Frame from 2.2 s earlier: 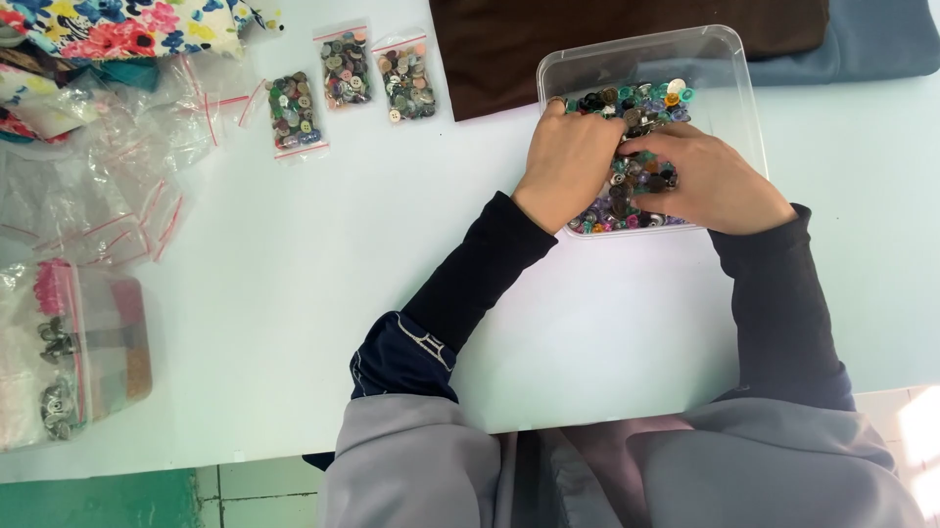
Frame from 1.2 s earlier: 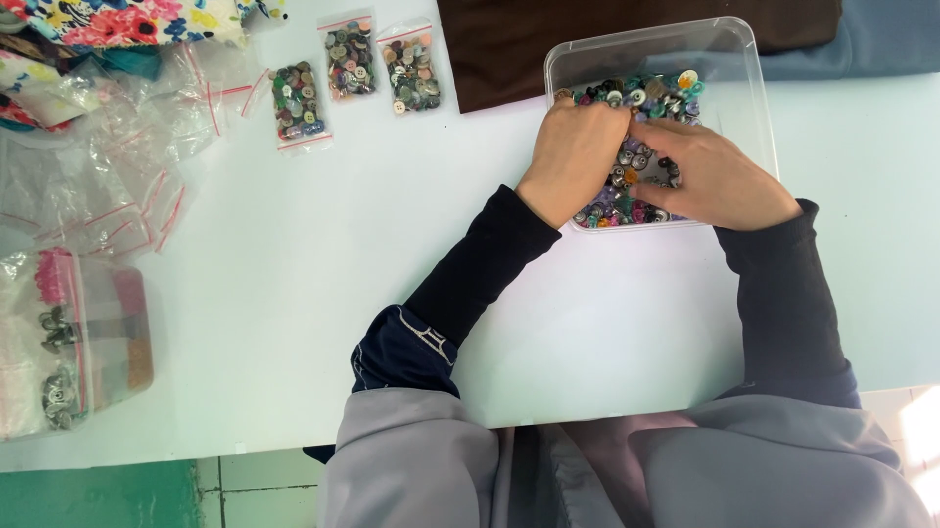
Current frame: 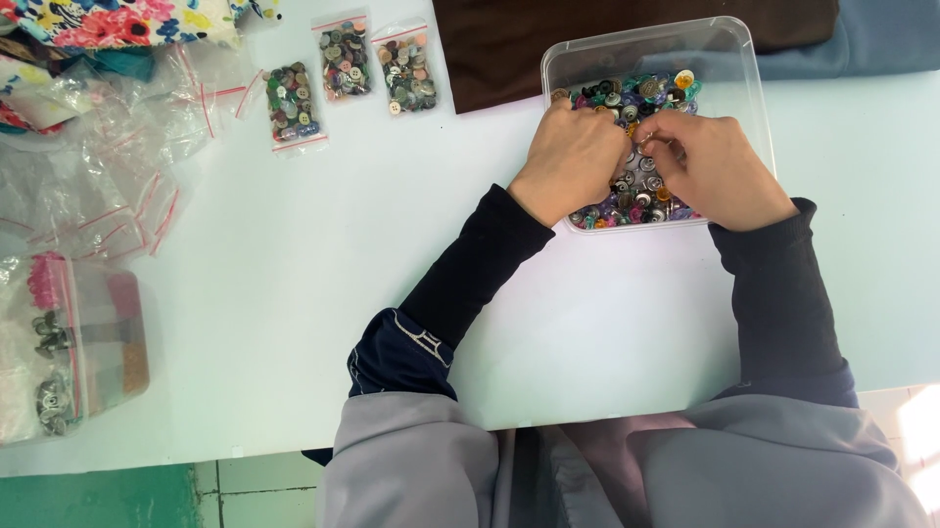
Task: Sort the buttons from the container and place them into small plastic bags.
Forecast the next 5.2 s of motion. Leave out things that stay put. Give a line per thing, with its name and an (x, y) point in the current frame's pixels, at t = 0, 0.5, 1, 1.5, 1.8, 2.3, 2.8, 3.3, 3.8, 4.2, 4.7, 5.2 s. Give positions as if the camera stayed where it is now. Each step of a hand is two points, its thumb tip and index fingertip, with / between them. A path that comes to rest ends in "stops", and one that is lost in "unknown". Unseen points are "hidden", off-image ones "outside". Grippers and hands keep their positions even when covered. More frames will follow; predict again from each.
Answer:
orange button: hidden (649, 141) (679, 100) hidden hidden hidden (481, 184) (468, 168) stops
left hand: (598, 166)/(609, 177) (591, 150)/(593, 173) (619, 144)/(611, 154) (520, 127)/(542, 125) (457, 174)/(471, 165) (447, 186)/(451, 169) (435, 184)/(436, 174) (432, 184)/(435, 176) (432, 185)/(434, 176) (439, 176)/(433, 151) (610, 146)/(621, 129) (601, 137)/(601, 152)
right hand: (664, 146)/(640, 142) (653, 151)/(639, 142) (677, 112)/(676, 97) (605, 178)/(610, 169) (488, 255)/(481, 253) (509, 222)/(498, 215) (475, 191)/(467, 181) (471, 179)/(450, 163) (463, 177)/(453, 169) (453, 188)/(438, 165) (658, 117)/(634, 88) (638, 149)/(632, 130)

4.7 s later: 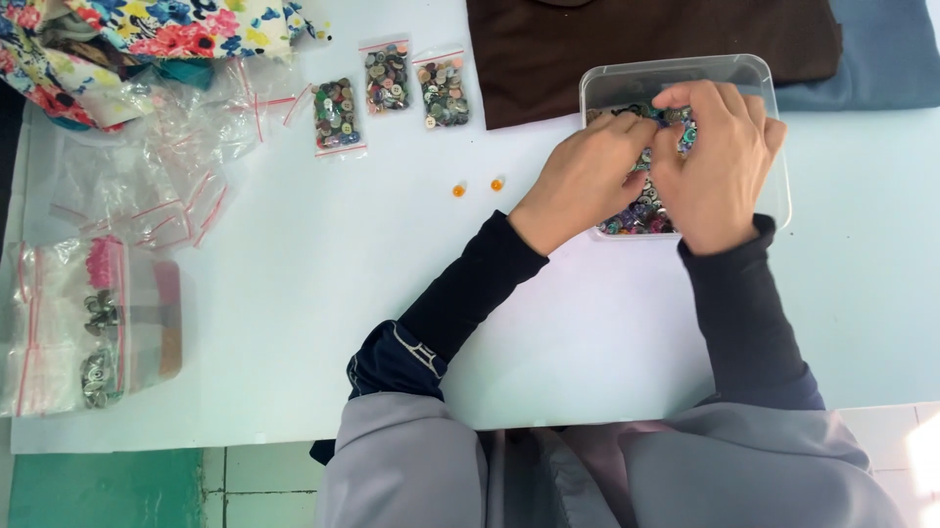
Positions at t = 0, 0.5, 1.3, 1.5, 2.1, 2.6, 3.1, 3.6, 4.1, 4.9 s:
orange button: hidden hidden hidden hidden hidden (648, 102) (462, 197) (386, 195) stops
orange button: hidden hidden hidden hidden hidden (676, 86) (487, 237) (426, 201) (417, 190) (419, 188)
left hand: (633, 163)/(645, 148) (622, 157)/(622, 170) (612, 159)/(633, 174) (612, 164)/(632, 180) (627, 143)/(643, 133) (649, 113)/(642, 112) (464, 203)/(458, 195) (386, 205)/(388, 191) stops
right hand: (681, 136)/(659, 110) (657, 169)/(652, 151) (712, 113)/(692, 106) (706, 108)/(688, 102) (689, 132)/(670, 128) (686, 93)/(673, 79) (483, 240)/(475, 231) (425, 202)/(421, 200) (417, 197)/(411, 186) (424, 197)/(415, 181)

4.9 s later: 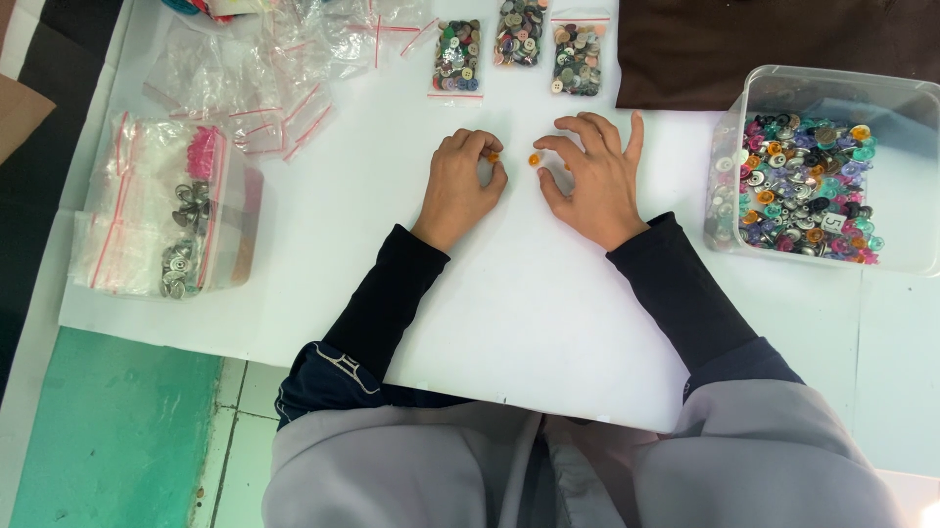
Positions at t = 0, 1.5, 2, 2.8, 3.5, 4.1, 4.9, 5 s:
left hand: (496, 164)/(498, 152) (513, 173)/(501, 151) (662, 180)/(662, 155) (733, 174)/(749, 181) (746, 162)/(816, 106) (748, 160)/(755, 166) (835, 166)/(839, 147) (842, 165)/(841, 151)
right hand: (543, 168)/(540, 150) (619, 172)/(616, 153) (760, 177)/(742, 156) (785, 201)/(789, 188) (832, 173)/(797, 146) (781, 186)/(778, 166) (848, 153)/(830, 133) (855, 153)/(837, 133)

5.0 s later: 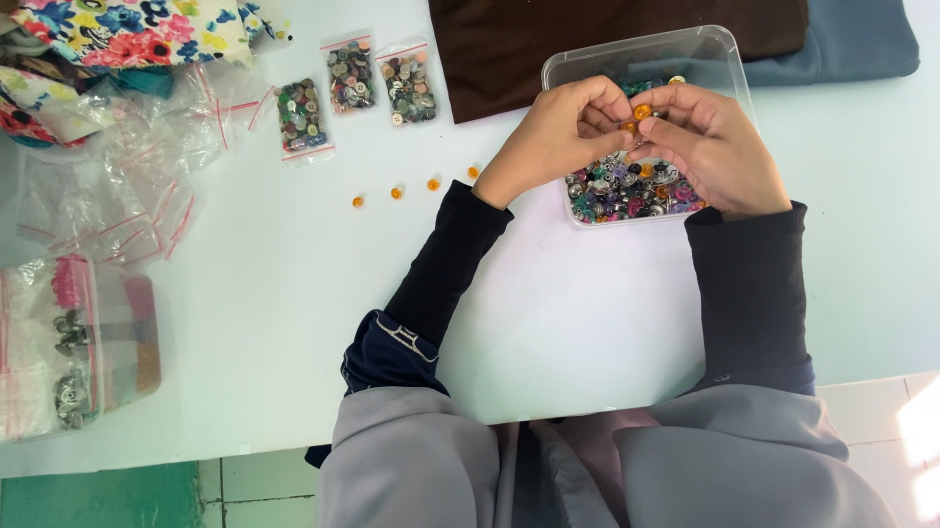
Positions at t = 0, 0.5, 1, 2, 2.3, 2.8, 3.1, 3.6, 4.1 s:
orange button: (629, 128) (614, 97) (504, 169) (432, 200) stops
orange button: (642, 111) (659, 104) (525, 199) (471, 192) (472, 193) (476, 189) stops
left hand: (634, 139)/(628, 127) (611, 112)/(616, 98) (507, 177)/(503, 157) (426, 210)/(427, 197) (429, 213)/(424, 192) (566, 180)/(571, 149) (600, 196)/(611, 160) (598, 151)/(608, 166) (608, 128)/(621, 121)
right hand: (642, 124)/(624, 110) (661, 117)/(643, 104) (526, 202)/(523, 192) (479, 200)/(475, 187) (479, 201)/(477, 186) (604, 143)/(588, 120) (624, 200)/(626, 135) (635, 182)/(628, 171) (647, 136)/(634, 126)

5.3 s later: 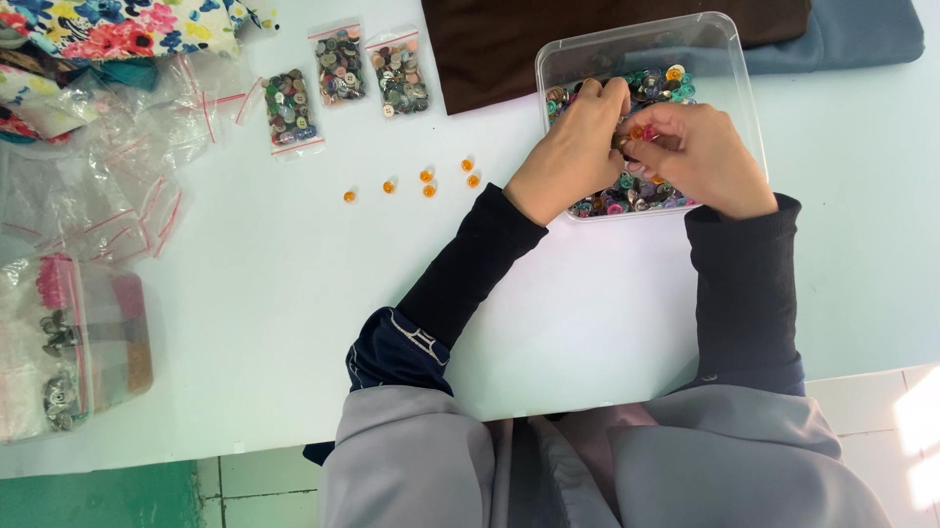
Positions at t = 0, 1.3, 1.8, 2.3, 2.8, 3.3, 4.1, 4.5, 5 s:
orange button: hidden (637, 120) (627, 107) (612, 87) (465, 159) (360, 210) stops
orange button: (636, 132) (653, 144) (654, 118) (654, 87) (506, 160) (401, 210) (399, 195) stops
left hand: (601, 154)/(621, 121) (641, 134)/(632, 130) (633, 122)/(614, 118) (621, 103)/(626, 57) (427, 207)/(419, 194) (353, 218)/(337, 208) (345, 223)/(333, 203) (347, 224)/(332, 203) (367, 221)/(338, 193)
right hand: (633, 146)/(621, 142) (647, 122)/(640, 107) (640, 129)/(645, 102) (642, 89)/(652, 82) (440, 271)/(425, 271) (389, 213)/(389, 207) (396, 203)/(393, 186) (389, 205)/(392, 187) (431, 174)/(419, 171)

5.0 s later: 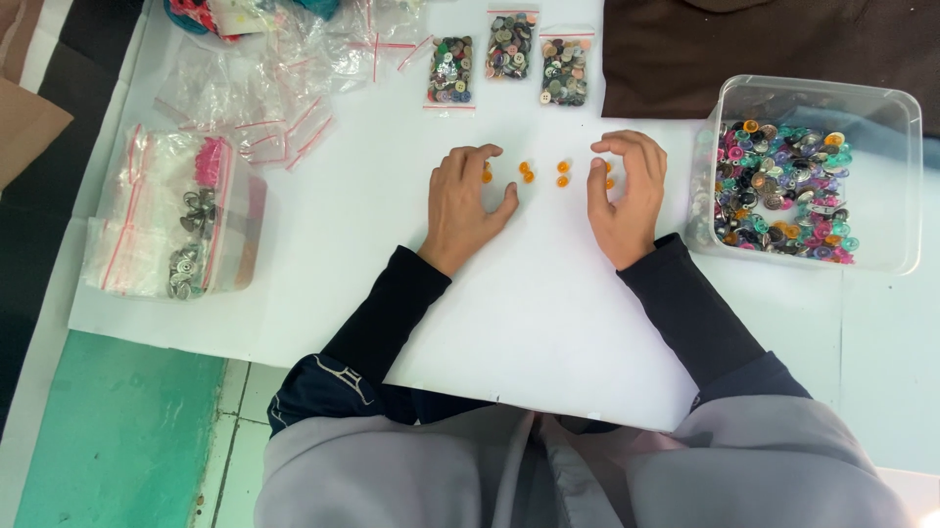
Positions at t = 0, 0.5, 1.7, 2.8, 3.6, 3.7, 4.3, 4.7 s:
orange button: hidden hidden hidden hidden (788, 172) (815, 151) (627, 241) hidden
left hand: (510, 186)/(497, 152) (786, 221)/(766, 188) (741, 174)/(745, 184) (714, 186)/(728, 204) (761, 167)/(751, 169) (774, 161)/(770, 162) (561, 138)/(576, 125) (449, 168)/(450, 152)
right hand: (600, 157)/(594, 150) (862, 174)/(839, 150) (790, 181)/(789, 175) (802, 222)/(781, 207) (800, 180)/(787, 172) (824, 168)/(812, 154) (627, 240)/(624, 233) (527, 209)/(523, 203)

